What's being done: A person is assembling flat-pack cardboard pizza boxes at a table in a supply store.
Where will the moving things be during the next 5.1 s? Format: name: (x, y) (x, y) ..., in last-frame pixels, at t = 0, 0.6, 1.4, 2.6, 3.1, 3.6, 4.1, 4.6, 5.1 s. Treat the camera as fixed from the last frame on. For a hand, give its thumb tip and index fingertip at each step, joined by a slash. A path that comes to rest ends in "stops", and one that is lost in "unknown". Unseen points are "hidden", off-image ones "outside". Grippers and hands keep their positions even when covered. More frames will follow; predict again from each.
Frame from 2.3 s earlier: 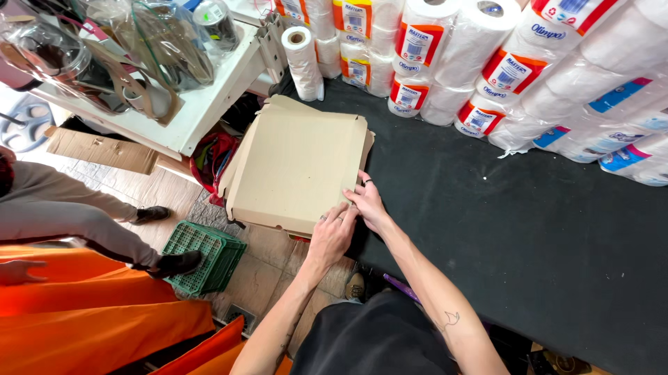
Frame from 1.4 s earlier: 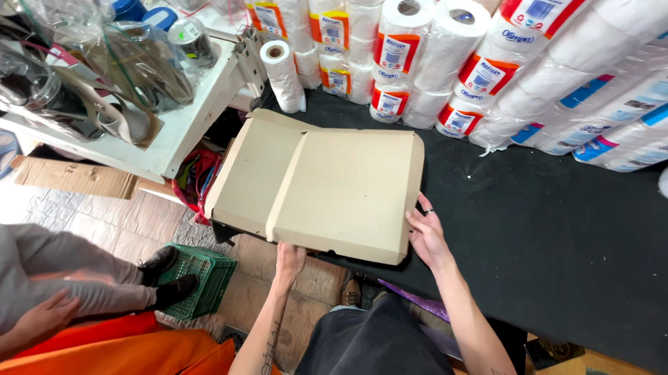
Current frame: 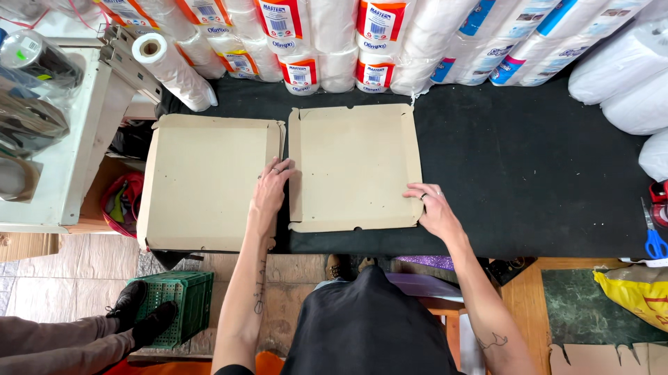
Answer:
brown cardboard pizza box: (354, 168) (354, 162) (353, 162) (360, 168) (374, 160) (341, 170) (341, 169) (343, 170) (357, 171)
left hand: (277, 185)/(296, 173) (397, 215)/(396, 215) (396, 213)/(395, 216) (343, 244)/(347, 244) (379, 228)/(375, 224) (389, 217)/(385, 217) (389, 218)/(386, 216) (372, 249)/(380, 219) (341, 238)/(334, 232)
right hand: (417, 207)/(404, 198) (422, 219)/(422, 216) (415, 218)/(413, 215) (410, 219)/(399, 205) (400, 241)/(397, 237) (410, 217)/(409, 213) (403, 218)/(401, 218) (412, 215)/(413, 212) (349, 262)/(348, 246)

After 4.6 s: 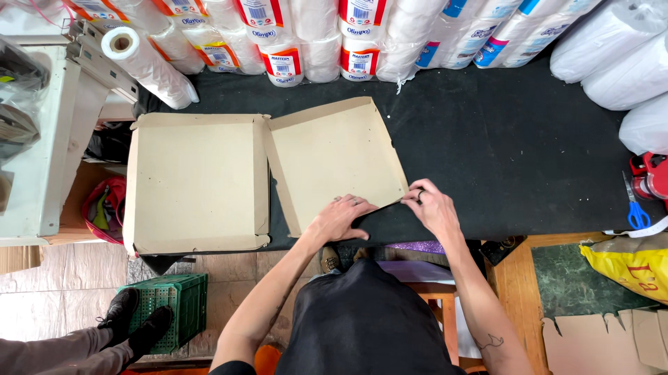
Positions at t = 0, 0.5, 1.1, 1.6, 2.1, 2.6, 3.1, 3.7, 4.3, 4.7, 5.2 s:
brown cardboard pizza box: (334, 161) (349, 162) (340, 144) (340, 144) (339, 142) (350, 144) (359, 144) (352, 147) (344, 146) (343, 149) (348, 153)
left hand: (368, 239)/(374, 209) (336, 230)/(329, 225) (380, 196)/(376, 199) (380, 195)/(377, 197) (380, 197)/(379, 195) (296, 213)/(307, 195) (344, 210)/(338, 206) (364, 215)/(356, 217) (377, 205)/(372, 206) (379, 212)/(374, 207) (316, 213)/(314, 206)
right hand: (405, 203)/(406, 199) (346, 254)/(344, 238) (395, 201)/(397, 202) (395, 201)/(397, 201) (389, 200)/(390, 199) (424, 179)/(415, 177) (350, 224)/(354, 221) (377, 222)/(379, 222) (390, 214)/(393, 213) (387, 212)/(388, 212) (401, 208)/(404, 180)

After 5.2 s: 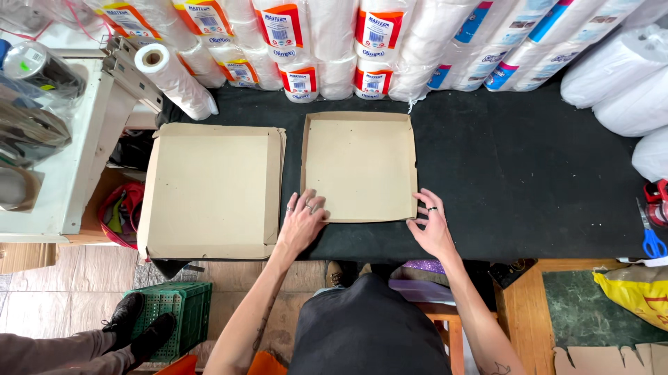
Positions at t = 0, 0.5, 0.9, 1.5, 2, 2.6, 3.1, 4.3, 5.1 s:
brown cardboard pizza box: (359, 168) (366, 149) (392, 182) (526, 168) (551, 156) stops
brown cardboard pizza box: (212, 191) (212, 191) (212, 191) (212, 191) (212, 191) (212, 191) (212, 191) (209, 196) (284, 140)
left hand: (325, 224)/(324, 217) (310, 209)/(312, 215) (356, 205)/(346, 198) (481, 198)/(462, 172) (505, 193)/(498, 173) (427, 228)/(435, 222) (277, 257)/(253, 226) (256, 261)/(217, 270) (193, 227)/(189, 216)
right hand: (410, 223)/(414, 196) (423, 201)/(449, 170) (448, 199)/(457, 195) (584, 197)/(593, 210) (598, 192)/(631, 189) (504, 169)/(523, 162) (322, 209)/(317, 201) (236, 211)/(250, 195) (342, 191)/(339, 165)

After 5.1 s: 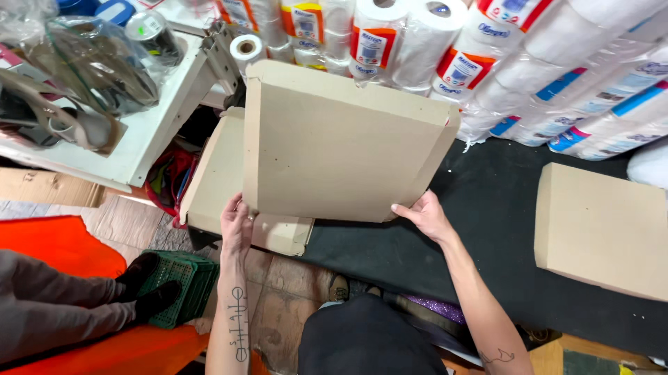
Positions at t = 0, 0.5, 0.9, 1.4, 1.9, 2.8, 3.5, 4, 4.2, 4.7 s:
brown cardboard pizza box: (342, 146) (407, 190) (402, 190) (405, 187) (405, 187) (408, 185) (405, 191) (401, 183) (399, 182) (410, 190)
left hand: (245, 205)/(243, 194) (343, 178)/(345, 162) (354, 217)/(366, 212) (436, 252)/(431, 250) (438, 248)/(436, 248) (346, 230)/(351, 227) (408, 269)/(407, 264) (433, 245)/(436, 245) (433, 245)/(436, 245) (365, 261)/(391, 237)
right hand: (392, 208)/(395, 182) (478, 219)/(479, 223) (463, 247)/(446, 234) (458, 259)/(458, 256) (450, 257)/(450, 254) (431, 252)/(430, 238) (419, 275)/(425, 275) (445, 255)/(446, 253) (438, 254)/(440, 253) (469, 253)/(471, 251)

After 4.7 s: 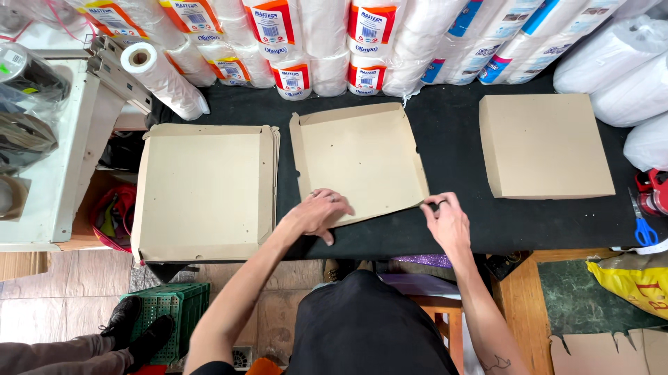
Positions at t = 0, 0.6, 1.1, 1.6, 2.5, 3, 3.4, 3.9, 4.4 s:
brown cardboard pizza box: (357, 162) (361, 166) (345, 158) (344, 157) (345, 159) (361, 158) (353, 160) (348, 154) (347, 152)
left hand: (329, 245)/(348, 214) (347, 227)/(339, 220) (372, 214)/(372, 216) (374, 213)/(376, 216) (356, 232)/(362, 208) (324, 210)/(319, 202) (353, 221)/(346, 217) (378, 210)/(378, 214) (377, 212)/(374, 212)
right hand: (424, 208)/(427, 205) (350, 250)/(355, 246) (395, 220)/(398, 219) (391, 219)/(393, 220) (395, 223)/(394, 221) (361, 234)/(355, 221) (361, 236)/(368, 235) (400, 215)/(400, 213) (390, 215)/(391, 214)

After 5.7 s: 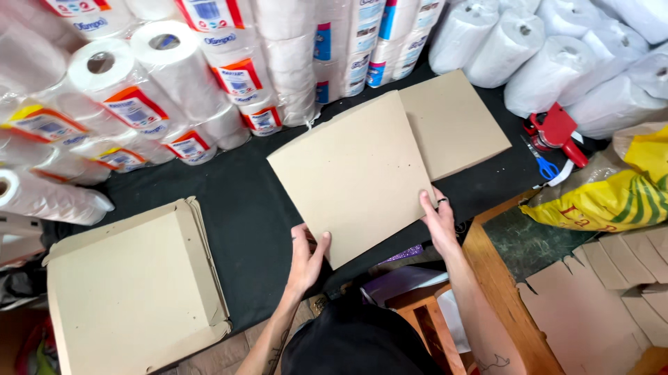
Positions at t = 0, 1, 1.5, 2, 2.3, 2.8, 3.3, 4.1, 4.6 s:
brown cardboard pizza box: (353, 177) (433, 129) (439, 130) stops
brown cardboard pizza box: (134, 292) (134, 292) (134, 292) (134, 292) (134, 292) (134, 292) (134, 292) (104, 307) (171, 271)
left hand: (324, 233)/(313, 226) (445, 151)/(440, 164) (391, 198)/(395, 201) (216, 298)/(188, 288) (207, 319)/(177, 316) (211, 334)/(179, 319) (207, 330)/(198, 323) (208, 354)/(196, 348) (102, 357)/(114, 338)
right hand: (423, 191)/(429, 187) (492, 113)/(504, 101) (477, 122)/(490, 114) (306, 279)/(304, 280) (278, 303)/(277, 303) (201, 318)/(201, 294) (202, 315)/(203, 296) (133, 309)/(139, 283) (229, 248)/(224, 225)

